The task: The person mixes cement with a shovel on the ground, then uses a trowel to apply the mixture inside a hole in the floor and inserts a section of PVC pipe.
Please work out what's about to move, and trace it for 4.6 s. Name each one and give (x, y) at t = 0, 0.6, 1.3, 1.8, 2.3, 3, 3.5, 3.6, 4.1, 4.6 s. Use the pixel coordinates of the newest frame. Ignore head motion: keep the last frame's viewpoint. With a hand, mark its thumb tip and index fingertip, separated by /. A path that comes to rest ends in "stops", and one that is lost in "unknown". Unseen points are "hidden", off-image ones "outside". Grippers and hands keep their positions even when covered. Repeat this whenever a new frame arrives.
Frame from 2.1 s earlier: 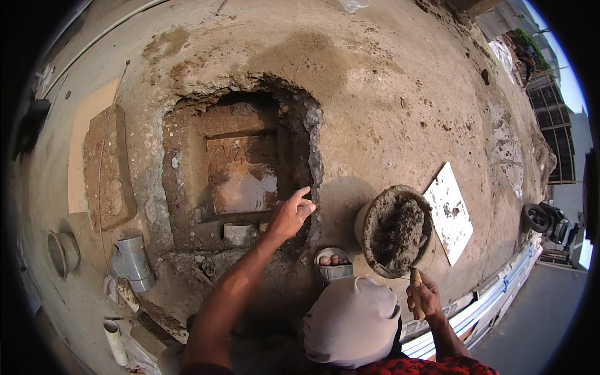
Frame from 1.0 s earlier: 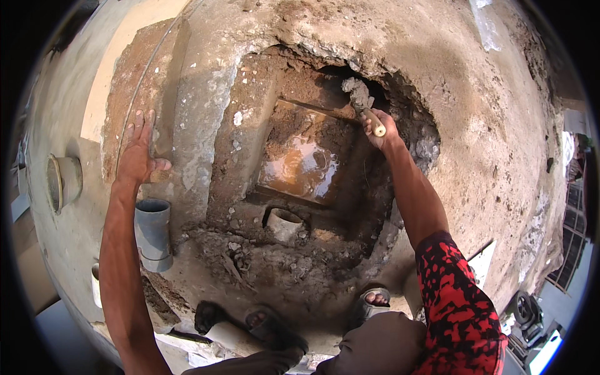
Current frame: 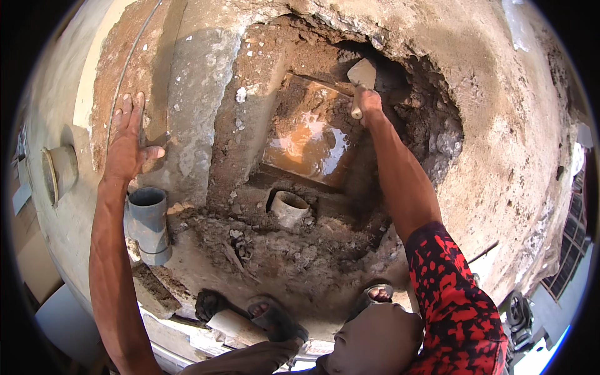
wooden-handled trowel: (361, 86) (488, 327) (472, 314) (423, 327) (439, 333) (383, 137) (370, 97) (349, 94) (352, 80) (352, 80)
bucket of mortar: (423, 280) (423, 280) (430, 278) (433, 297) (444, 283) stops
left hand: (159, 154)/(142, 94) (146, 125)/(131, 86) (427, 288)/(434, 271) (430, 314)/(441, 298) (428, 258)/(432, 232) (161, 133)/(134, 102) (164, 128)/(138, 95) (156, 136)/(131, 104) unknown
right hand: (357, 89)/(353, 90) (475, 358)/(485, 343) (461, 331)/(466, 324) (421, 342)/(419, 330) (438, 351)/(433, 343) (395, 145)/(387, 146) (364, 111)/(369, 104) (349, 112)/(353, 107) (352, 95)/(353, 95) (346, 89)/(351, 93)

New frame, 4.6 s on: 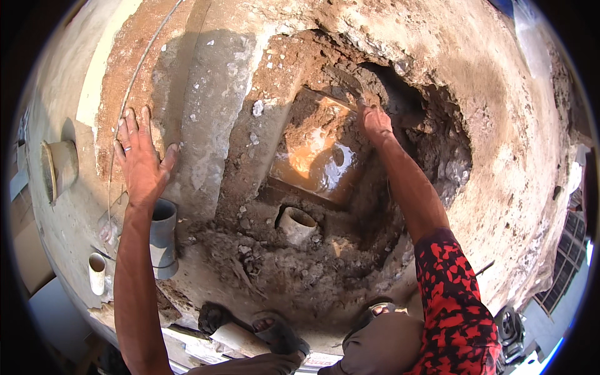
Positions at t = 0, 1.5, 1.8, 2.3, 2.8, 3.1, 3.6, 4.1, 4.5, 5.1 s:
wooden-handled trowel: (370, 100) (385, 116) (366, 128) (352, 126) (333, 106) (340, 127) (485, 338) (463, 315) hidden hidden
left hand: (172, 144)/(143, 109) (171, 145)/(145, 108) (168, 148)/(144, 110) (169, 145)/(146, 108) (167, 147)/(143, 110) (172, 145)/(148, 108) (180, 137)/(146, 103) (260, 306)/(259, 297) (196, 344)/(192, 339) (259, 347)/(228, 337)
right hand: (364, 109)/(368, 113) (381, 138)/(385, 129) (351, 145)/(354, 142) (328, 142)/(337, 133) (338, 128)/(341, 116) (346, 160)/(345, 145) (478, 366)/(483, 356) (465, 314)/(467, 302) (368, 323)/(356, 309) (303, 331)/(287, 316)

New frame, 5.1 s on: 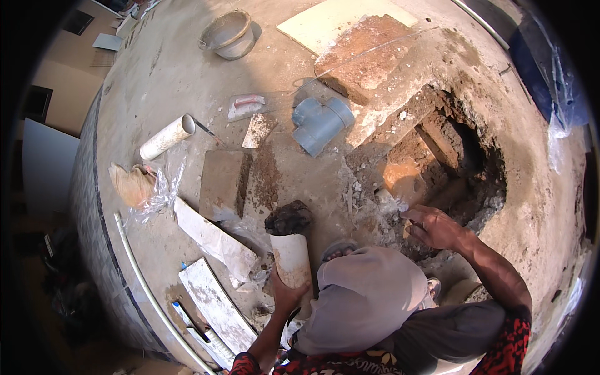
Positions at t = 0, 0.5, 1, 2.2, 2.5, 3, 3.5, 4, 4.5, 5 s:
white PVC pipe with dark rag plug: (293, 267) (372, 214) (399, 199) (437, 192) (433, 209) (440, 186) (450, 173) (457, 165) stops
left hand: (310, 283)/(279, 262) (364, 247)/(342, 197) (372, 219)/(407, 184) (405, 206)/(436, 177) (398, 223)/(424, 192) (430, 202)/(429, 171) (447, 189)/(437, 163) (457, 177)/(446, 154) (454, 173)/(444, 150) (459, 172)/(449, 150)
right hand: (412, 232)/(404, 216) (427, 206)/(425, 180) (449, 238)/(437, 188) (454, 227)/(445, 199) (461, 214)/(453, 191) (512, 187)/(521, 187) stops

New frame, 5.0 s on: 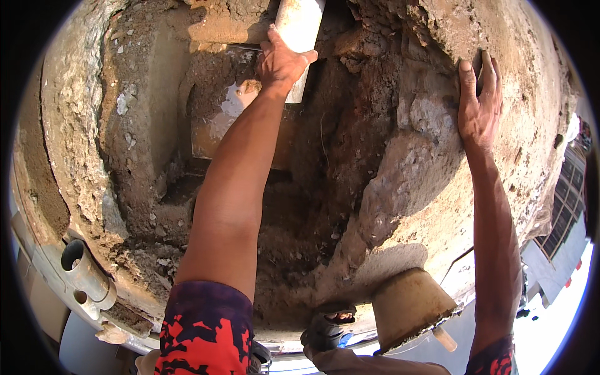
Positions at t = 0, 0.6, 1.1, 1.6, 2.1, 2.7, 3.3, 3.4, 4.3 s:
white PVC pipe with dark rag plug: (296, 37) (295, 32) (291, 31) (280, 40) (281, 45) (275, 48) (278, 45) (280, 45) (292, 34)
left hand: (313, 55)/(267, 30) (309, 52)/(269, 14) (308, 41)/(275, 3) (312, 18)/outside (312, 16)/(290, 5) (305, 7)/(285, 4) (308, 5)/outside (310, 9)/outside (250, 290)/(245, 279)

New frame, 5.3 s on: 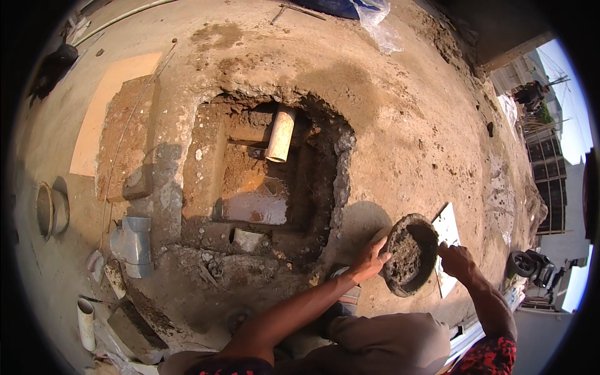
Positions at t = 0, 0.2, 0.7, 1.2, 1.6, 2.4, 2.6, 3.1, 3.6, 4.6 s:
wooden-handled trowel: (439, 250) (425, 267) (430, 277) (438, 268) (412, 295) (418, 291) (426, 283) (354, 200) (271, 130) (421, 272)
bucket of mortar: (407, 254) (406, 252) (410, 261) (409, 268) (409, 268) (404, 255) (400, 259) (400, 259) (400, 259) (395, 256)
left hand: (389, 254)/(385, 237) (388, 252)/(383, 236) (394, 264)/(391, 246) (406, 279)/(405, 260) (405, 286)/(408, 268) (387, 253)/(383, 234) (302, 190)/(294, 170) (146, 172)/(128, 154) (148, 170)/(129, 151) (386, 256)/(379, 229)
right hand: (449, 258)/(446, 251) (441, 283)/(438, 275) (438, 295)/(438, 284) (443, 285)/(443, 273) (410, 306)/(411, 296) (417, 307)/(417, 296) (426, 300)/(424, 290) (365, 215)/(359, 208) (274, 130)/(275, 134) (434, 292)/(429, 282)

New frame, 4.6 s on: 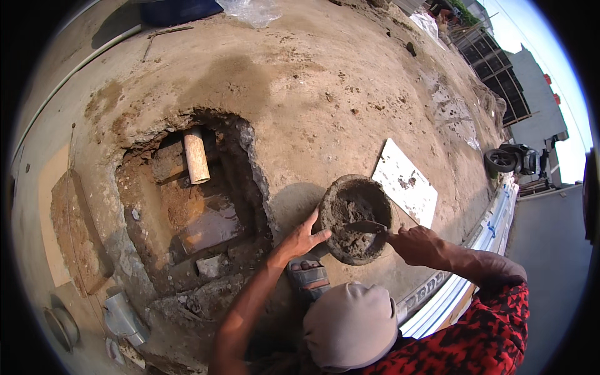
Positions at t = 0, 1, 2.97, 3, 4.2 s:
wooden-handled trowel: (380, 231) (372, 254) (192, 148) (193, 149) (181, 176)
bucket of mortar: (354, 219) (365, 229) (310, 227) stops
left hand: (330, 232)/(315, 206) (362, 252)/(351, 225) (100, 244)/(87, 237) stops
right hand: (403, 246)/(393, 237) (387, 274)/(381, 259) (189, 151)/(192, 153) (191, 152)/(194, 152) (191, 180)/(191, 176)

